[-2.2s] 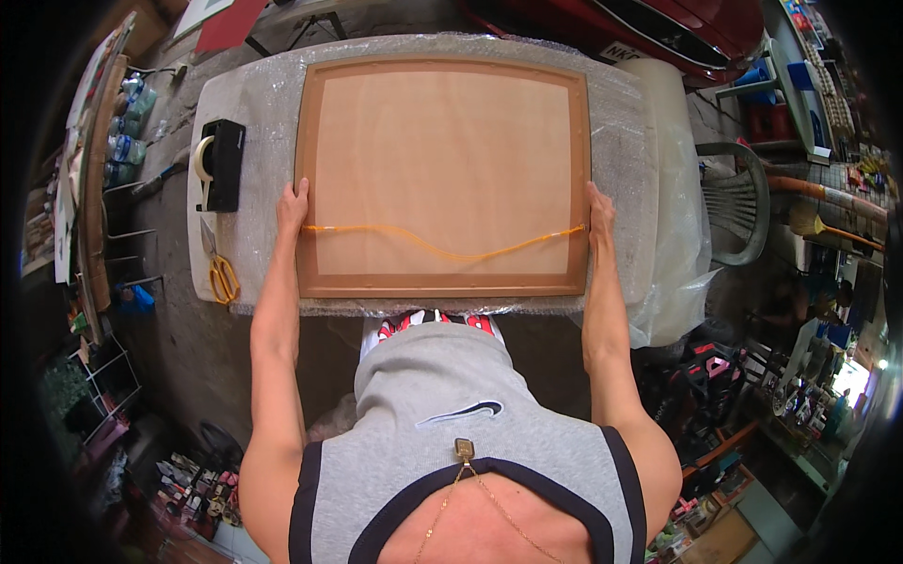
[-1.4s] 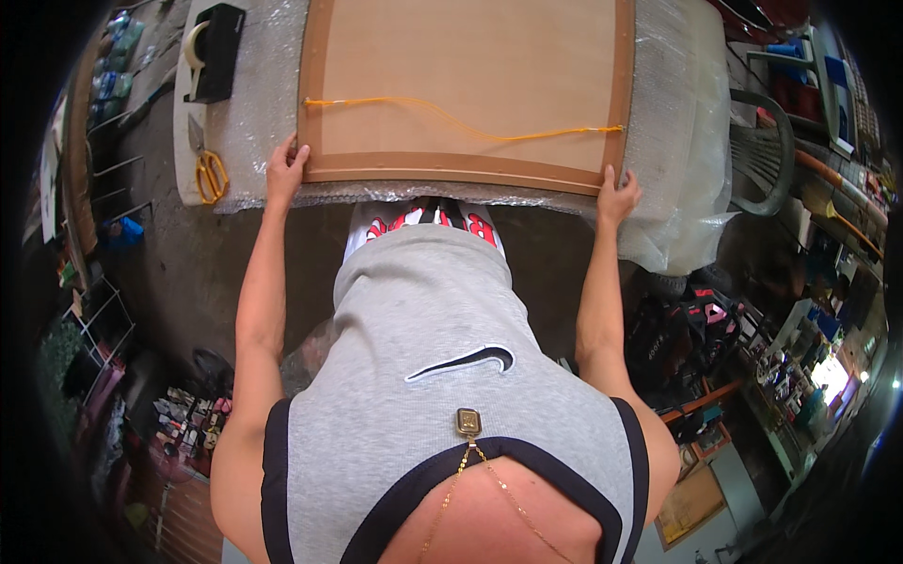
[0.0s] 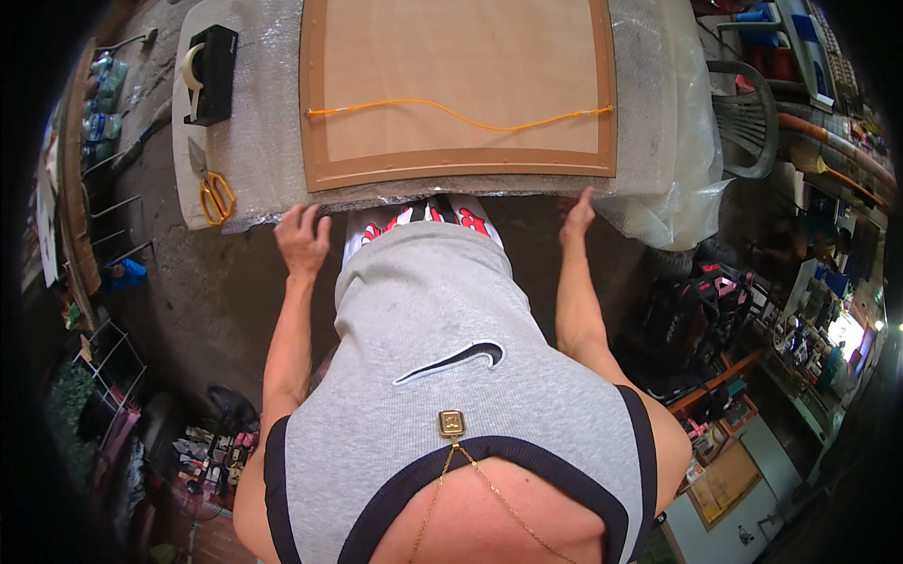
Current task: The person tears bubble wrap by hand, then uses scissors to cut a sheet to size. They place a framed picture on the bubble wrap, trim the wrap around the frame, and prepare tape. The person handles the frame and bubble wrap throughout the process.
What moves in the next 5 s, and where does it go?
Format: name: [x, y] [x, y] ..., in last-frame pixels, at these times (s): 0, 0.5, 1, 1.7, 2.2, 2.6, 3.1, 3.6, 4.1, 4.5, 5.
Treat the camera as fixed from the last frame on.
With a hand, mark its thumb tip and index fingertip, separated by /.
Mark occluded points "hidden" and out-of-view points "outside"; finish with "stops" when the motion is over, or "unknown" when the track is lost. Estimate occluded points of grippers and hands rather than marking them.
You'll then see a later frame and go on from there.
bubble wrap sheet: [638, 96] [641, 84] [642, 78] [643, 79] [643, 79] [643, 79] [643, 79] [627, 71] [632, 61] stops
yellow-handled scissors: [209, 183] [209, 183] [209, 183] [214, 178] [198, 212] [285, 152] [659, 14] outside outside outside outside
left hand: [327, 222]/[318, 203] [379, 216]/[387, 200] [282, 205]/[274, 207] [233, 185]/[200, 187] [191, 216]/[204, 204] [324, 198]/[275, 139] outside outside outside stops
right hand: [585, 187]/[565, 196] [475, 195]/[468, 202] [484, 205]/[480, 203] [502, 239]/[500, 241] [501, 202]/[502, 197] [495, 93]/[483, 82] [637, 30]/[641, 26] [644, 7]/[656, 7] outside outside outside

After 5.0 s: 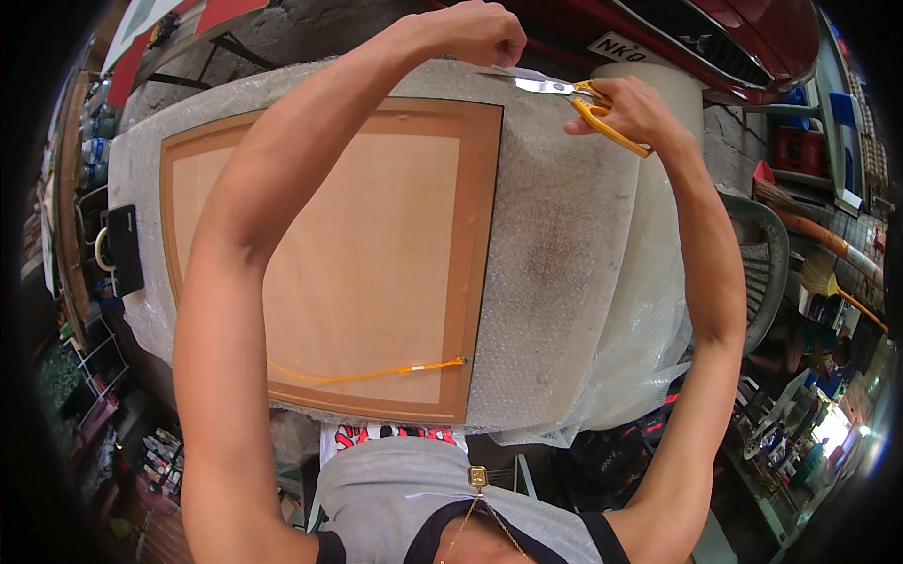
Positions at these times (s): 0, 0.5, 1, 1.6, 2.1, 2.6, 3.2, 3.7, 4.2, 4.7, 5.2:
yellow-handled scissors: [578, 94] [566, 90] [548, 82] [522, 72] [469, 64] [430, 60] [423, 53] [427, 60] [386, 56] [373, 61] [348, 60]
thin bubble wrap strip: hidden [501, 67] [496, 64] [486, 46] [470, 27] [449, 18] [381, 41] [340, 60] [344, 55] [342, 58] [331, 51]
left hand: [500, 60]/[502, 61] [498, 61]/[502, 61] [499, 58]/[505, 62] [506, 38]/[505, 37] [506, 14]/[503, 15] outside outside [340, 60]/[344, 53] [338, 55]/[344, 51] [333, 54]/[338, 52] [321, 48]/[334, 44]
right hand: [565, 135]/[601, 113] [550, 128]/[589, 110] [538, 122]/[574, 99] [515, 108]/[551, 87] [470, 100]/[507, 71] [428, 98]/[471, 67] [425, 90]/[479, 66] [430, 98]/[479, 70] [395, 91]/[449, 65] [386, 92]/[442, 67] [366, 91]/[427, 63]

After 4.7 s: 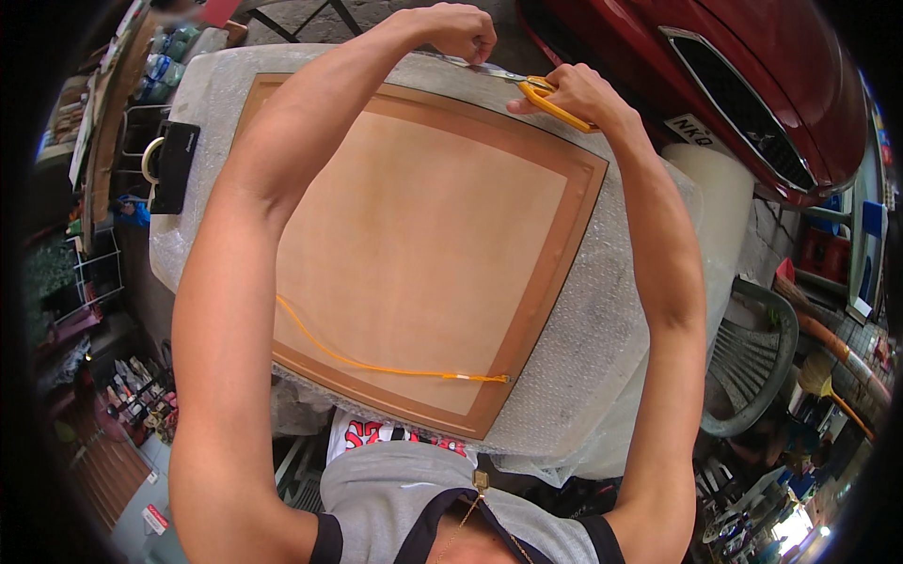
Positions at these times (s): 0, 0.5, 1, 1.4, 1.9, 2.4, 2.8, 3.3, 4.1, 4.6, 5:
bubble wrap sheet: [600, 307] [604, 304] [598, 309] [598, 309] [595, 309] [589, 319] [582, 334] [559, 375] stops
yellow-handled scissors: [522, 83] [507, 75] [488, 67] [473, 65] [460, 61] [448, 58] [440, 58] [457, 45] [416, 270] stops
thin bubble wrap strip: [477, 66] [470, 56] [466, 48] [458, 45] [446, 37] [434, 30] [418, 17] [196, 13] hidden hidden hidden
left hand: [471, 59]/[474, 59] [464, 49]/[473, 51] [466, 43]/[474, 42] [467, 38]/[472, 39] [463, 28]/[464, 28] [456, 21]/[456, 19] outside unknown
right hand: [511, 113]/[557, 108] [495, 106]/[548, 100] [478, 102]/[535, 86] [466, 98]/[525, 82] [451, 93]/[509, 70] [438, 90]/[495, 65] [426, 91]/[485, 63] [431, 85]/[483, 80] [223, 400]/[212, 380] [213, 438]/[196, 431] [234, 443]/[225, 433]

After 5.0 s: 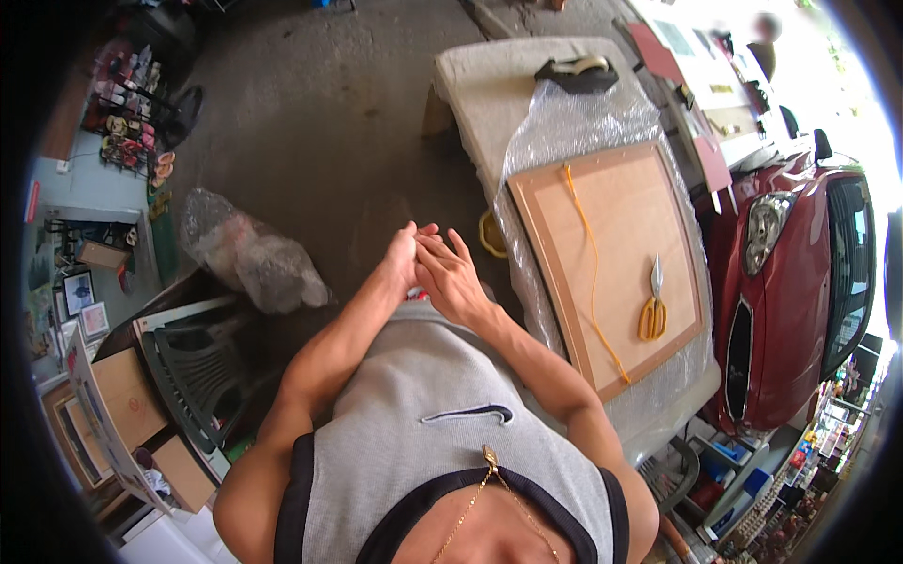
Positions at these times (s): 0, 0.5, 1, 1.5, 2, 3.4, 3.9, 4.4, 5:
left hand: [409, 223]/[437, 229] [423, 265]/[431, 262] [404, 248]/[401, 243] [283, 222]/[283, 227] [312, 62]/[314, 67] outside outside outside outside
right hand: [423, 270]/[420, 251] [435, 266]/[432, 256] [487, 245]/[490, 246] [397, 172]/[400, 170] [390, 35]/[394, 38] outside outside outside outside

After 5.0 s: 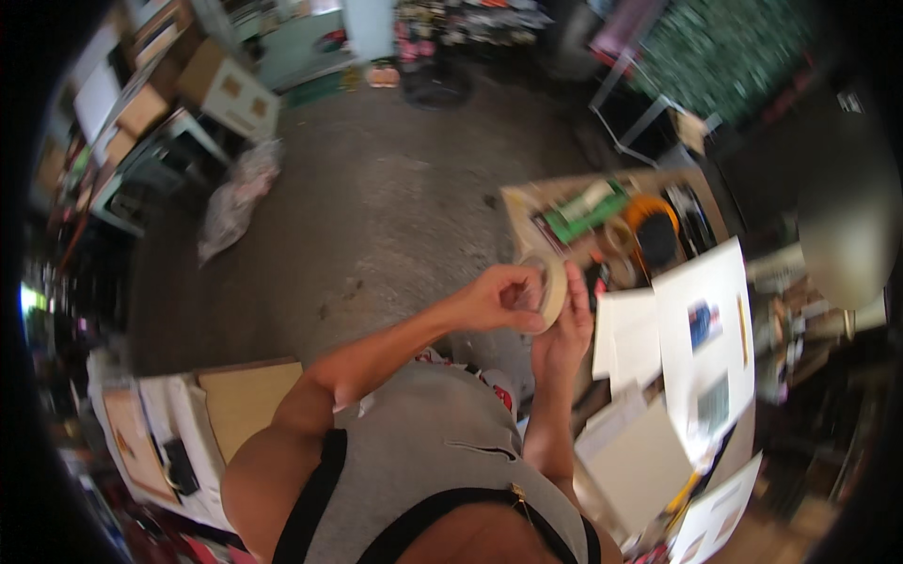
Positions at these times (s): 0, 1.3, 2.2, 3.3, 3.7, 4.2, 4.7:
masking tape roll: [543, 292] [289, 30] outside outside outside stops
left hand: [540, 330]/[532, 312] [294, 32]/[292, 35] outside outside outside outside outside
right hand: [567, 298]/[564, 268] [305, 27]/[299, 33] outside outside outside stops

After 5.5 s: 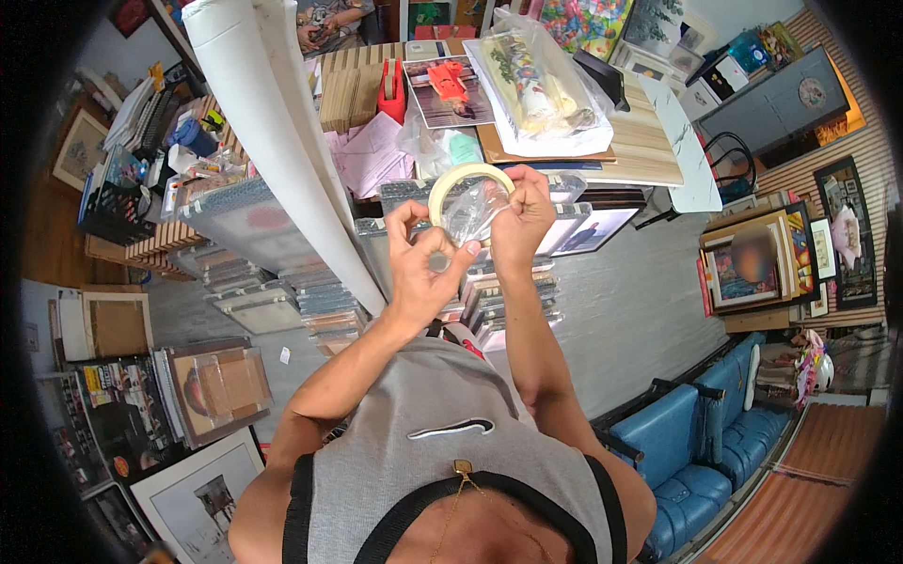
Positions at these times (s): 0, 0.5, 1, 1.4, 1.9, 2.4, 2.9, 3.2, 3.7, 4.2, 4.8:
masking tape roll: [474, 204] [485, 218] [455, 233] [512, 237] [543, 259] [567, 339] [578, 348] [578, 335] [572, 319] [555, 320] [475, 262]
clear plastic wrapper: [474, 214] [499, 250] [511, 288] [422, 298] [398, 321] [501, 354] [523, 370] [521, 359] [520, 343] [492, 328] [401, 245]
left hand: [476, 248]/[448, 253] [481, 222]/[463, 173] [531, 292]/[507, 237] [408, 210]/[432, 274] [416, 267]/[408, 261] [549, 362]/[544, 333] [569, 366]/[557, 341] [575, 350]/[549, 330] [572, 332]/[540, 320] [524, 312]/[527, 302] [438, 252]/[434, 240]
right hand: [488, 187]/[511, 213] [499, 209]/[504, 220] [524, 258]/[526, 258] [528, 304]/[535, 262] [556, 328]/[542, 283] [600, 373]/[557, 332] [635, 375]/[563, 327] [620, 363]/[565, 320] [623, 339]/[561, 301] [590, 277]/[563, 296] [496, 213]/[495, 238]

